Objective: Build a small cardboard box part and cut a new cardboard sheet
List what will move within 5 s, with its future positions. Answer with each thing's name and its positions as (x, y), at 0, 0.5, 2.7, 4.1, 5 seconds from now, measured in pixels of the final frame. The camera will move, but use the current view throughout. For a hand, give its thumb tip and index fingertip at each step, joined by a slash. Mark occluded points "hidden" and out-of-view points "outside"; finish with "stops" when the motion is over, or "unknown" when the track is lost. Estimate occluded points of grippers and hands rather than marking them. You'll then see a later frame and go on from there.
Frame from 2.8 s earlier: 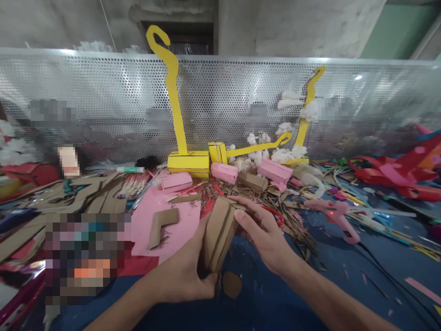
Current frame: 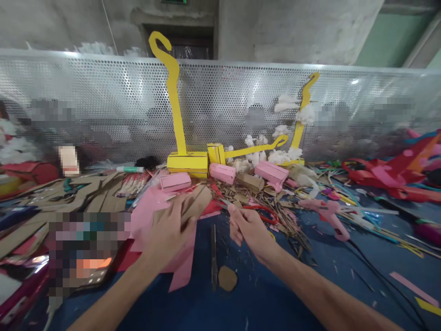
small brown cardboard box: (195, 206) (194, 206) hidden (198, 200) (207, 207)
pink hot glue gun: (325, 211) (325, 211) (325, 211) (307, 185) (273, 208)
left hand: (192, 215)/(190, 196) (239, 223)/(246, 220) unknown
right hand: (228, 205)/(237, 229) (233, 203)/(231, 216) (327, 216)/(333, 235) (304, 193)/(306, 206) (269, 218)/(259, 223)

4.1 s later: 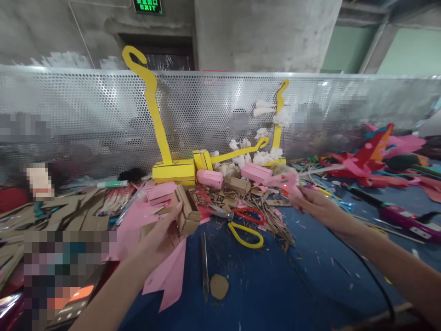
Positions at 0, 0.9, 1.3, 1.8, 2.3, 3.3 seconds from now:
small brown cardboard box: (186, 210) (195, 217) (200, 221) (199, 217) (202, 216) (203, 219)
pink hot glue gun: (287, 184) (259, 210) (255, 212) (263, 205) (266, 214) (265, 226)
left hand: (183, 207)/(188, 203) (195, 213)/(197, 211) (203, 222)/(200, 210) (206, 226)/(196, 208) (209, 228)/(200, 210) (212, 230)/(199, 211)
right hand: (284, 193)/(288, 204) (254, 220)/(246, 226) (254, 221)/(246, 227) (262, 215)/(252, 222) (260, 223)/(253, 230) (253, 231)/(256, 236)

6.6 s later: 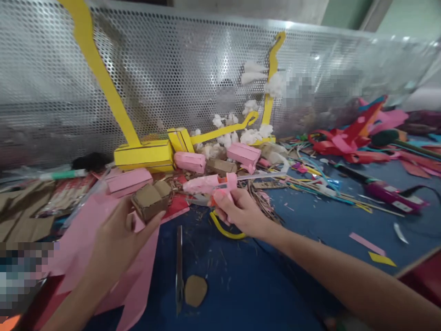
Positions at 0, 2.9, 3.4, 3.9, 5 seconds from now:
small brown cardboard box: (152, 200) (147, 219) (157, 223) hidden (146, 211)
pink hot glue gun: (215, 188) (217, 188) (218, 186) (221, 184) (222, 198)
left hand: (162, 211)/(148, 199) (111, 182)/(115, 190) (163, 207)/(155, 206) unknown
right hand: (214, 193)/(217, 215) (214, 192)/(221, 215) (216, 191)/(218, 210) (220, 191)/(227, 218) (218, 209)/(232, 230)

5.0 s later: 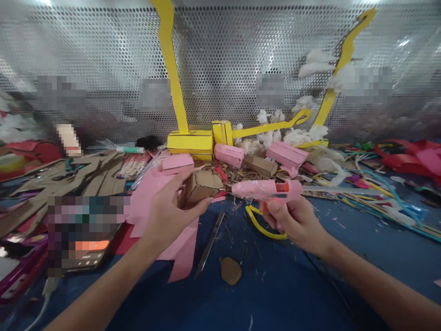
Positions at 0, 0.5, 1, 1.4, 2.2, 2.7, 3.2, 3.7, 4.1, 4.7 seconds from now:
left hand: (210, 198)/(200, 172) (208, 198)/(199, 171) (209, 195)/(201, 172) (208, 196)/(199, 171) (209, 196)/(192, 174) (213, 202)/(200, 178) (213, 202)/(201, 178) (212, 199)/(200, 173) (212, 200)/(202, 174) (212, 201)/(203, 176)
right hand: (268, 202)/(276, 226) (262, 203)/(273, 223) (267, 202)/(276, 226) (263, 202)/(275, 228) (267, 197)/(274, 228) (262, 209)/(270, 230) (261, 212)/(270, 233) (272, 201)/(275, 232) (271, 201)/(275, 234) (274, 203)/(276, 236)

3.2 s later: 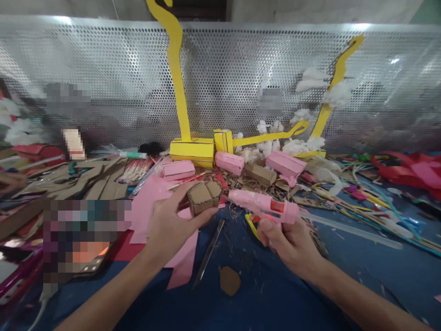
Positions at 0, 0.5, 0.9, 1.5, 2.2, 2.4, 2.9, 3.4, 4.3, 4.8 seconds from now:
small brown cardboard box: (205, 200) (204, 201) (205, 202) (205, 202) (205, 204) (206, 206) (206, 208) (207, 210) (202, 201) (201, 207)
pink hot glue gun: (267, 208) (277, 199) (275, 201) (276, 203) (273, 202) (273, 201) (270, 200) (268, 199) (270, 200) (271, 201)
right hand: (260, 221)/(270, 242) (271, 209)/(274, 241) (271, 210)/(274, 243) (273, 212)/(275, 245) (267, 210)/(277, 246) (266, 210)/(277, 245) (264, 207)/(277, 243) (263, 206)/(274, 242) (263, 211)/(272, 243) (265, 212)/(270, 242)

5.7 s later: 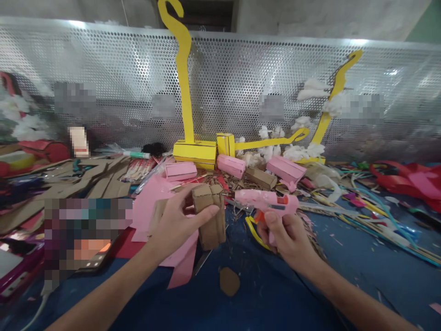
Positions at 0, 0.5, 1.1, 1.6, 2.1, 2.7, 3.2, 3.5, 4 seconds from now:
small brown cardboard box: (209, 215) (202, 210) (198, 206) (198, 208) (201, 211) stops
pink hot glue gun: (270, 203) (262, 211) (259, 215) stops
left hand: (215, 206)/(209, 188) (195, 186)/(197, 184) (191, 181)/(193, 181) (194, 184)/(194, 182) (197, 186)/(197, 185) stops
right hand: (264, 212)/(272, 245) (256, 222)/(269, 245) (254, 225)/(245, 221) (254, 226)/(243, 218) (253, 224)/(244, 221) (253, 225)/(246, 226) (254, 225)/(242, 220) (253, 226)/(244, 221) (254, 225)/(251, 233)

